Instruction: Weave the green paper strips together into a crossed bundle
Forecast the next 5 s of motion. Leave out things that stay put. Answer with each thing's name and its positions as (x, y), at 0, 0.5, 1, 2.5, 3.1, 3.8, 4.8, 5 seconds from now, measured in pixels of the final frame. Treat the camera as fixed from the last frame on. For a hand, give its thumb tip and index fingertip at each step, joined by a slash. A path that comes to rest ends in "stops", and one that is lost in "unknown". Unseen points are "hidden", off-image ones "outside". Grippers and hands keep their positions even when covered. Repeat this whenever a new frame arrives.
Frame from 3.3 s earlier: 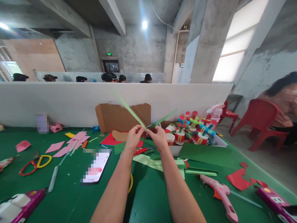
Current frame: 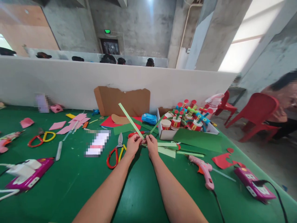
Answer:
right hand: (146, 133)/(146, 139) (143, 136)/(145, 138) (145, 140)/(147, 142) stops

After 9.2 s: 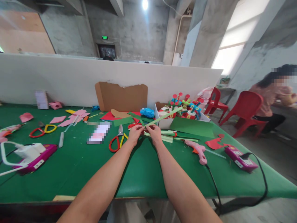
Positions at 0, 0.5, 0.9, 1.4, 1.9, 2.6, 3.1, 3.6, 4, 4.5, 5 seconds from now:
left hand: (147, 127)/(144, 128) (147, 127)/(144, 130) (146, 128)/(144, 130) (147, 127)/(146, 127) (145, 126)/(142, 128) (145, 126)/(143, 129) (145, 126)/(143, 129) (142, 122)/(142, 127) (146, 127)/(144, 129) stops

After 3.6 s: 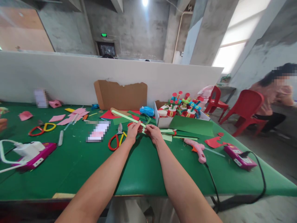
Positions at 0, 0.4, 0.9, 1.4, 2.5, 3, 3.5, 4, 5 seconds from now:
left hand: (142, 120)/(141, 126) (145, 126)/(143, 128) stops
right hand: (144, 124)/(146, 126) (143, 125)/(145, 126) (142, 127)/(146, 127) (143, 127)/(148, 127) (158, 116)/(156, 119) (145, 122)/(147, 126) (143, 125)/(144, 127) (141, 127)/(143, 130) (142, 127)/(143, 129)

